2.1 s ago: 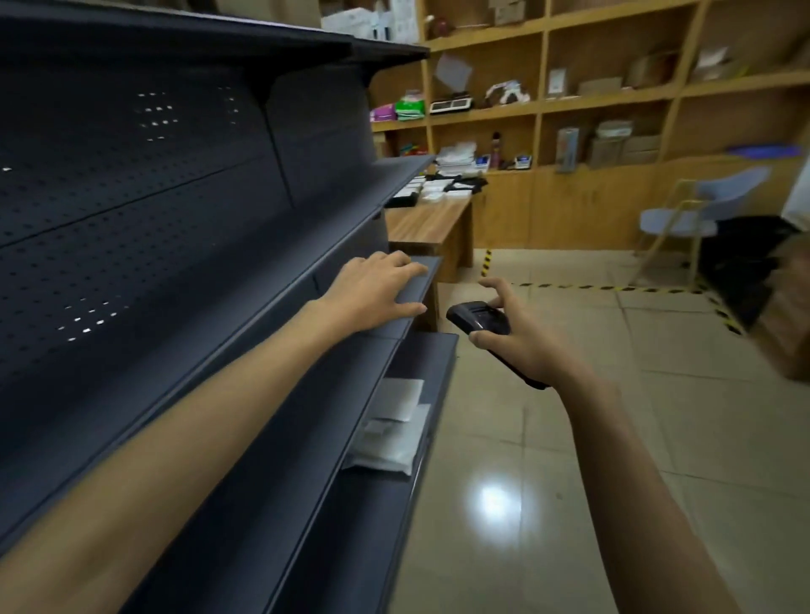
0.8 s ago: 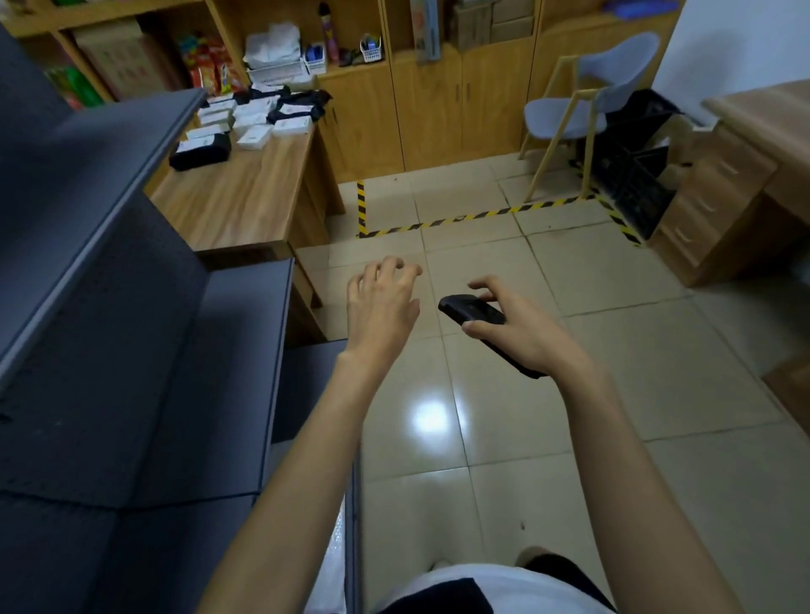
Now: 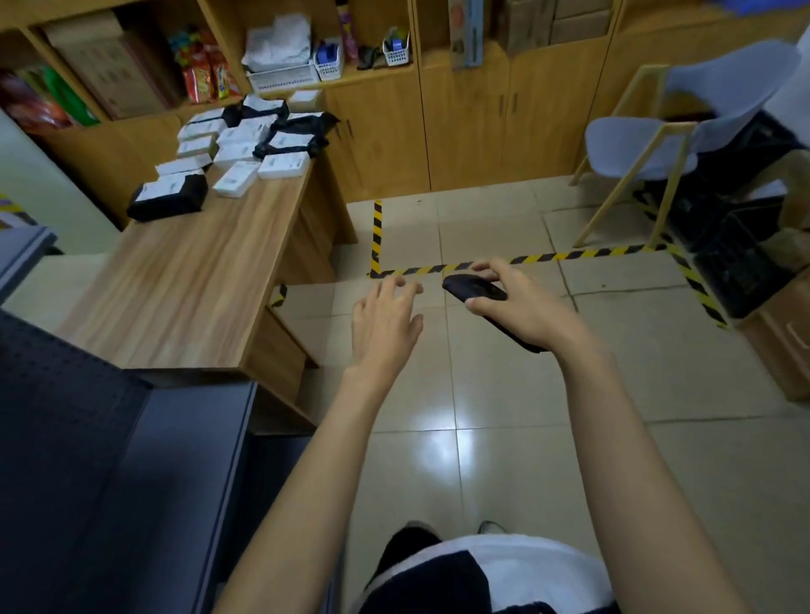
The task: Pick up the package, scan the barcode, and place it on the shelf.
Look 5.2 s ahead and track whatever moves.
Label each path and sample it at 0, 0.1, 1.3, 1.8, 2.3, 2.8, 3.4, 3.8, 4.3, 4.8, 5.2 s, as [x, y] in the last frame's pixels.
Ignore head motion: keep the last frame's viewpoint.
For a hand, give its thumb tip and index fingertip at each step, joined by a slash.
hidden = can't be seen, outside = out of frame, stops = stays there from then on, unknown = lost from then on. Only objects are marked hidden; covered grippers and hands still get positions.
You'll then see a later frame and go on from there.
black handheld barcode scanner: [485, 301] [476, 286] [320, 96] [285, 114] [241, 119] [239, 121] [241, 60] [229, 31] [241, 40] [248, 60] [248, 107]
small white labelled box: [237, 178] [237, 178] [237, 178] [237, 178] [242, 176] [244, 179] [207, 105] [184, 72] [191, 71] [207, 97] [221, 148]
left hand: [417, 314]/[415, 288] [412, 291]/[411, 267] [298, 132]/[279, 124] [266, 149]/[248, 144] [246, 188]/[219, 170] [251, 189]/[218, 176] [217, 123]/[188, 92] [199, 97]/[164, 58] [206, 93]/[169, 59] [234, 117]/[192, 96] [254, 151]/[214, 157]
right hand: [468, 301]/[472, 268] [459, 284]/[462, 256] [313, 95]/[312, 91] [279, 113]/[277, 113] [236, 119]/[235, 121] [235, 120]/[231, 124] [241, 60]/[229, 61] [231, 31]/[216, 30] [241, 36]/[223, 38] [248, 58]/[232, 61] [249, 105]/[235, 113]

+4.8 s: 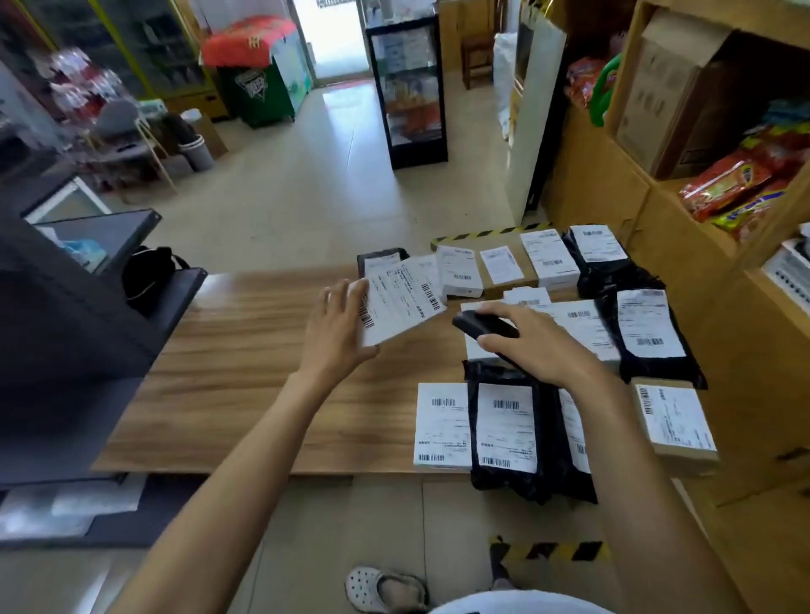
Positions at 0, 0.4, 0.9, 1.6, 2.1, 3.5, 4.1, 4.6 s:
black handheld barcode scanner: [492, 333] [353, 386] outside outside outside outside outside outside
small white labelled box: [400, 299] [262, 377] outside outside outside outside outside outside
left hand: [377, 354]/[361, 288] [260, 430]/[220, 383] outside outside outside outside outside outside
right hand: [479, 338]/[474, 306] [339, 392]/[334, 369] outside outside outside outside outside outside

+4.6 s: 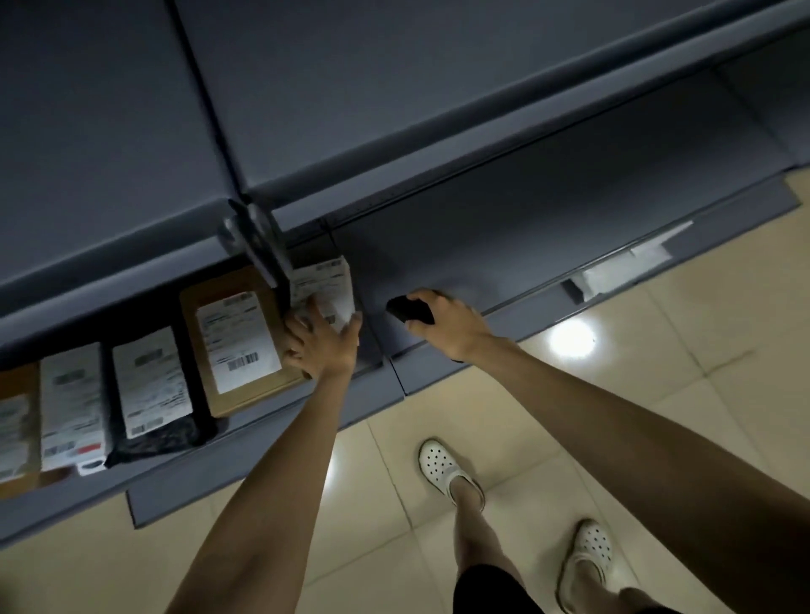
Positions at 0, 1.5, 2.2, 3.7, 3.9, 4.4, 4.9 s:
black handheld barcode scanner: [415, 313] outside outside outside outside outside outside
left hand: [359, 314]/[306, 302] outside outside outside outside outside outside
right hand: [409, 321]/[410, 296] outside outside outside outside outside outside

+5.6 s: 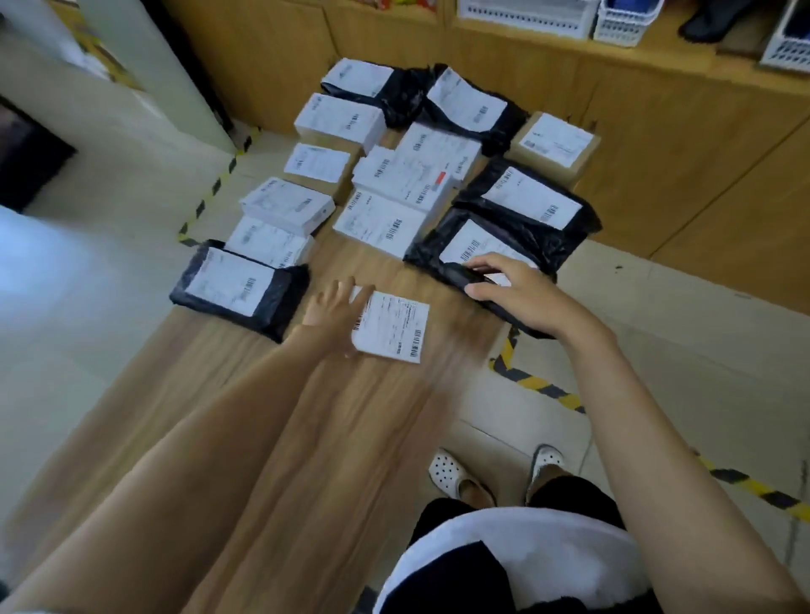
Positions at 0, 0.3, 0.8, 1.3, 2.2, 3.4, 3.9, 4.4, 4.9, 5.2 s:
black handheld barcode scanner: [478, 284] [344, 251] [320, 155] [388, 120] [385, 227] outside hidden hidden hidden hidden
wider white labelled box: [385, 325] [252, 246] [225, 173] [277, 157] [308, 310] outside hidden hidden hidden hidden
left hand: [361, 354]/[371, 283] [232, 297]/[214, 193] [208, 228]/[155, 131] [272, 216]/[211, 130] [342, 355]/[254, 334] unknown
right hand: [467, 282]/[463, 262] [329, 256]/[319, 231] [314, 163]/[291, 146] [390, 119]/[355, 116] [381, 233]/[357, 226] outside unknown

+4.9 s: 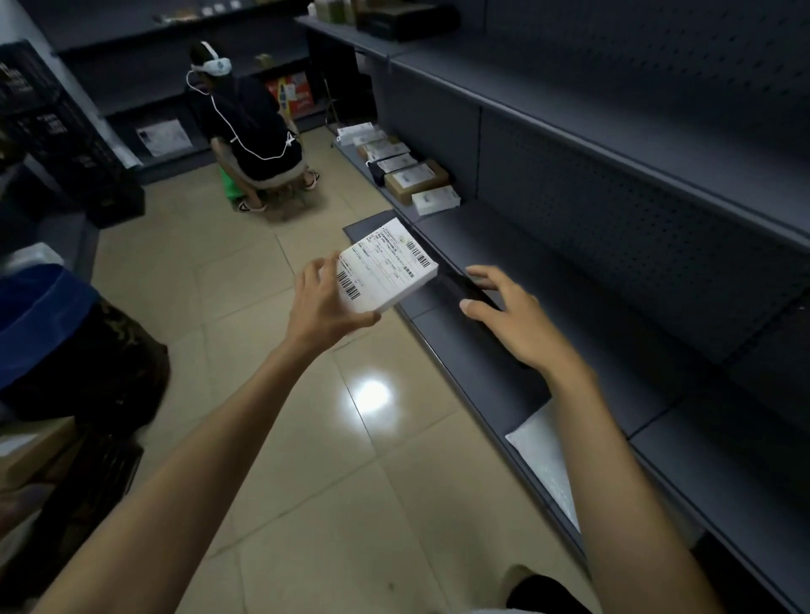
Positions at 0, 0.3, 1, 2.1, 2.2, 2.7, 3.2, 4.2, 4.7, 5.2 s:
black handheld barcode scanner: [475, 294] [443, 191] [456, 27] [454, 28] [467, 29] [502, 160] outside hidden hidden hidden
wider white labelled box: [383, 267] [376, 169] [437, 27] [419, 20] [419, 20] hidden hidden hidden hidden hidden
left hand: [379, 315]/[339, 253] [370, 211]/[335, 151] [434, 46]/[420, 13] [461, 35]/[471, 14] [475, 37]/[487, 14] [535, 136]/[569, 107] [431, 596]/outside unknown
right hand: [464, 301]/[464, 268] [434, 190]/[436, 167] [448, 26]/[457, 6] [446, 28]/[466, 11] [457, 30]/[480, 12] [491, 145]/[542, 135] outside unknown

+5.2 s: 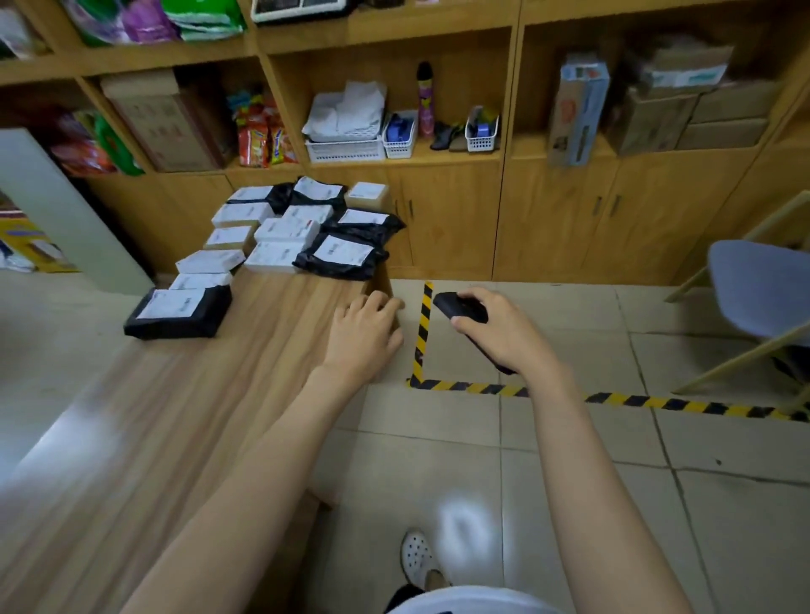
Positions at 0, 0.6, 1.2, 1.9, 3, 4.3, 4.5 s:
black handheld barcode scanner: [464, 313] [395, 228] [392, 209] [359, 218] [203, 166] [246, 131] [245, 131]
black plastic mailer with white label: [340, 254] [340, 254] [341, 255] [344, 288] [129, 203] [177, 165] [175, 168]
left hand: [399, 326]/[399, 302] [342, 256]/[344, 243] [330, 262]/[336, 230] [338, 298]/[325, 266] [150, 227]/[89, 182] [197, 179]/[144, 147] [195, 181]/[143, 149]
right hand: [453, 315]/[457, 290] [386, 227]/[389, 217] [386, 208]/[386, 205] [354, 218]/[353, 213] [197, 170]/[184, 163] [247, 130]/[233, 129] [245, 130]/[231, 129]

